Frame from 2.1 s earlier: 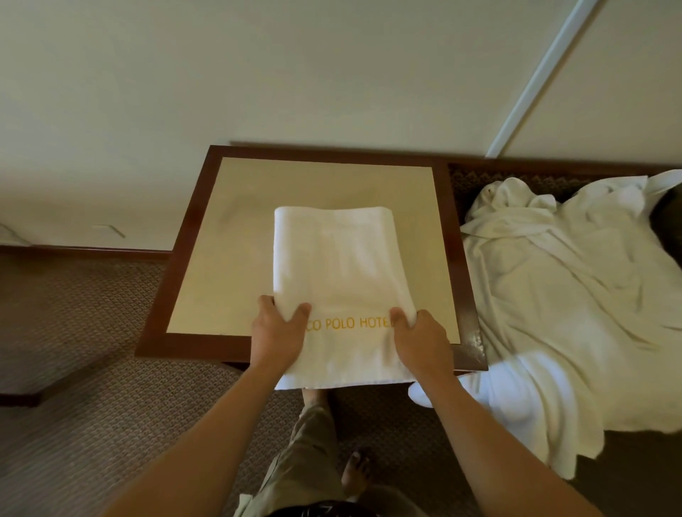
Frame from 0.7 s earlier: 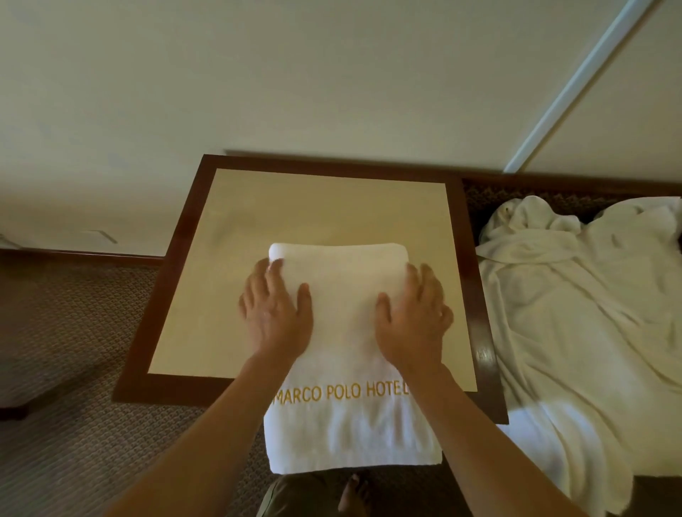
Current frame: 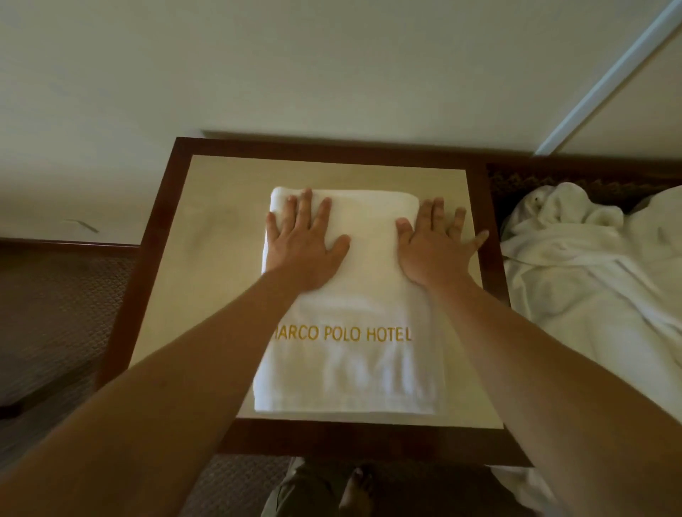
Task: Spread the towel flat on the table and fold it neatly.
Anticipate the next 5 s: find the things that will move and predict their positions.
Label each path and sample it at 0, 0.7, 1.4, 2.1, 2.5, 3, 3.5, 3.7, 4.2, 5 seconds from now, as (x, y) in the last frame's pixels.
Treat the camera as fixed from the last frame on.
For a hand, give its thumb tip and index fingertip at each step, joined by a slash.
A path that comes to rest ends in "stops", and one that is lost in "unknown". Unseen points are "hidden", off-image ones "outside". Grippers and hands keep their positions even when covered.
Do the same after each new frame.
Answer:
folded white towel with gold hotel lettering: (347, 293) (347, 296) (335, 311) (390, 362) outside outside outside outside outside outside
left hand: (344, 236)/(324, 199) (253, 361)/(244, 329) (304, 315)/(279, 297) (369, 342)/(350, 304) (657, 497)/(639, 428) outside outside outside outside outside
right hand: (405, 220)/(431, 201) (435, 327)/(449, 314) (363, 315)/(387, 314) (435, 373)/(442, 361) outside outside outside outside outside outside

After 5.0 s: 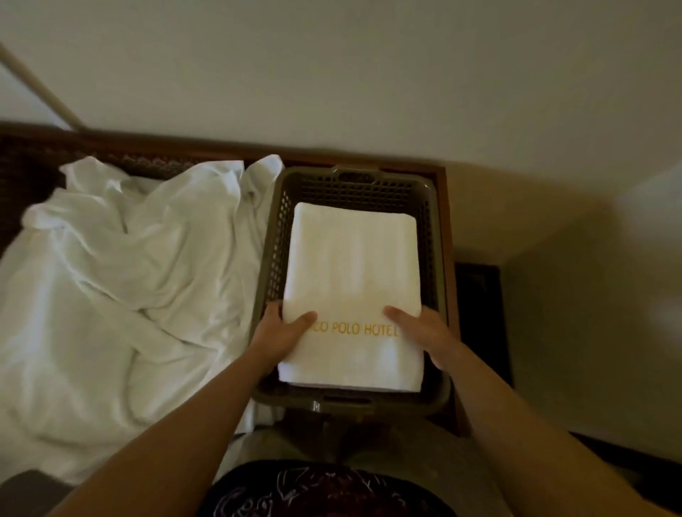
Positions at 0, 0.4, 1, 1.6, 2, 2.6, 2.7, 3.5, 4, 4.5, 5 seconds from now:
large white towel: hidden hidden hidden hidden hidden hidden hidden hidden (86, 325) (86, 325) outside
left hand: (315, 311)/(292, 307) (314, 325)/(293, 320) (335, 315)/(324, 274) (324, 274)/(300, 248) (327, 248)/(312, 220) (330, 229)/(306, 208) (345, 260)/(329, 232) (292, 334)/(296, 319) (171, 302)/(183, 291) (138, 251)/(146, 226) (25, 363)/(32, 382)
right hand: (383, 311)/(386, 310) (389, 323)/(402, 317) (356, 326)/(376, 289) (380, 282)/(406, 255) (385, 243)/(408, 222) (391, 246)/(409, 223) (375, 275)/(389, 247) (337, 360)/(340, 322) (208, 301)/(209, 272) (148, 273)/(163, 252) (83, 349)/(87, 305)

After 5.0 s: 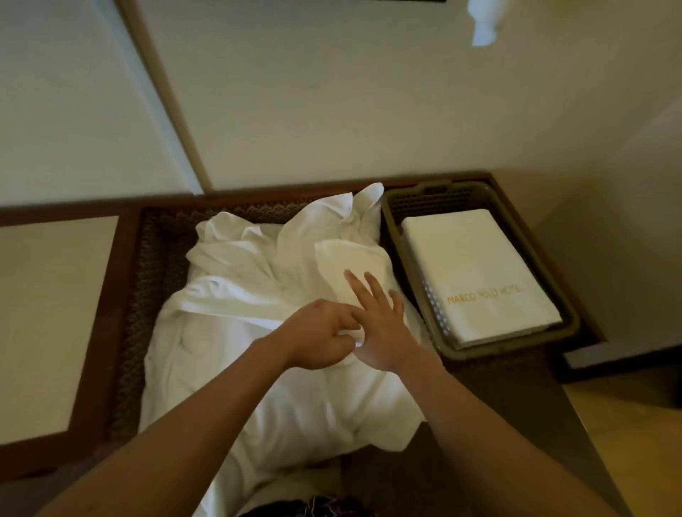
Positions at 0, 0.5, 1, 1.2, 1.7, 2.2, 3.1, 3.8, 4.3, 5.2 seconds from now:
large white towel: (279, 368) (261, 488) outside outside outside outside outside outside outside outside
left hand: (348, 339)/(359, 351) (247, 422)/(253, 393) outside outside outside outside outside outside outside outside
right hand: (342, 339)/(330, 306) (321, 458)/outside outside outside outside outside outside outside outside outside

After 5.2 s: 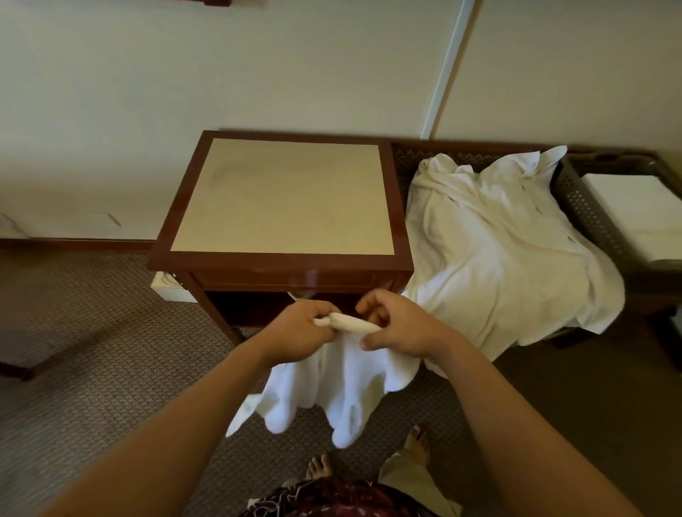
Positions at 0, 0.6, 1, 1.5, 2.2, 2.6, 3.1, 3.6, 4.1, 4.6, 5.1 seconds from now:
large white towel: (330, 382) (317, 392) (334, 393) (337, 391) (337, 382) (362, 370) (371, 366) (365, 367) (354, 362) (362, 356) (358, 350)
left hand: (337, 330)/(346, 329) (333, 335)/(313, 315) (338, 335)/(321, 309) (343, 338)/(349, 314) (324, 335)/(330, 312) (356, 329)/(358, 308) (362, 346)/(350, 336) (358, 360)/(348, 358) (353, 359)/(350, 361) (340, 367)/(332, 368) (326, 364)/(316, 362)
right hand: (361, 344)/(357, 317) (327, 329)/(324, 329) (338, 327)/(332, 327) (357, 320)/(345, 324) (356, 318)/(352, 316) (377, 293)/(360, 289) (383, 294)/(364, 283) (384, 300)/(365, 289) (371, 298)/(354, 289) (381, 291)/(366, 277) (396, 271)/(385, 253)

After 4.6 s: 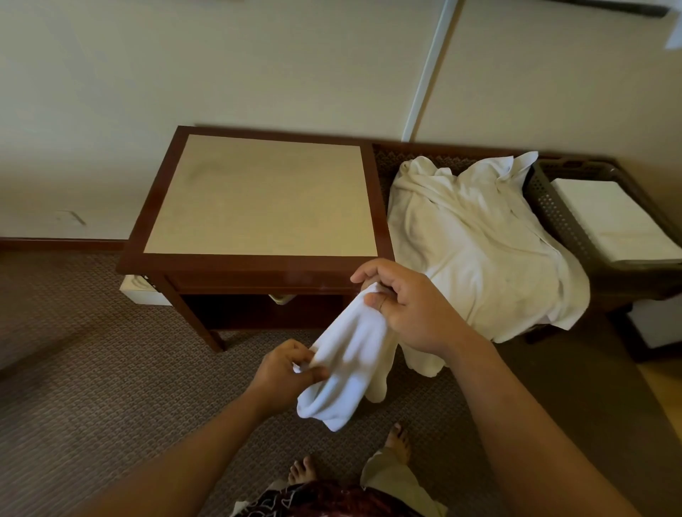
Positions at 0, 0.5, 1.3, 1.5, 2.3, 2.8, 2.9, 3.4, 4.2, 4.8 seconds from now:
large white towel: (350, 360) (345, 355) (322, 339) (304, 332) (299, 328) (310, 290) (315, 265) (316, 186) (303, 180) (286, 177)
left hand: (326, 372)/(318, 373) (312, 369)/(301, 367) (228, 313)/(233, 313) (205, 265)/(206, 264) (212, 278)/(212, 282) (252, 222)/(235, 233) (260, 194)/(242, 202) (285, 121)/(269, 128) (263, 111)/(261, 127) (208, 136)/(211, 138)
right hand: (369, 296)/(354, 282) (384, 275)/(373, 258) (408, 260)/(399, 242) (430, 256)/(426, 247) (424, 276)/(422, 272) (426, 243)/(420, 244) (426, 215)/(420, 217) (398, 138)/(397, 145) (281, 137)/(282, 132) (268, 138)/(276, 129)

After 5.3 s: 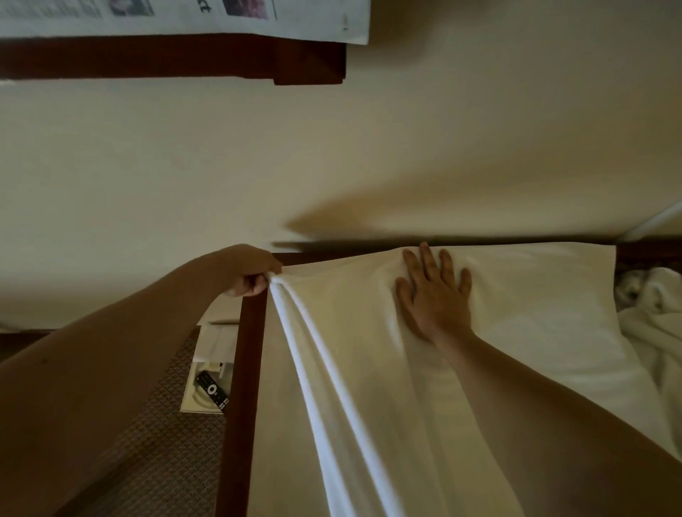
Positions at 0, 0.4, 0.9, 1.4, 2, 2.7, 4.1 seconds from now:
large white towel: (458, 384) (458, 380) (444, 382) (463, 443) outside (476, 468) (435, 445)
left hand: (274, 278)/(276, 273) (289, 292)/(285, 283) (268, 238)/(254, 233) (309, 391)/(276, 361) outside outside outside
right hand: (404, 277)/(411, 248) (403, 277)/(410, 248) (404, 276)/(411, 248) (423, 327)/(431, 290) outside outside outside

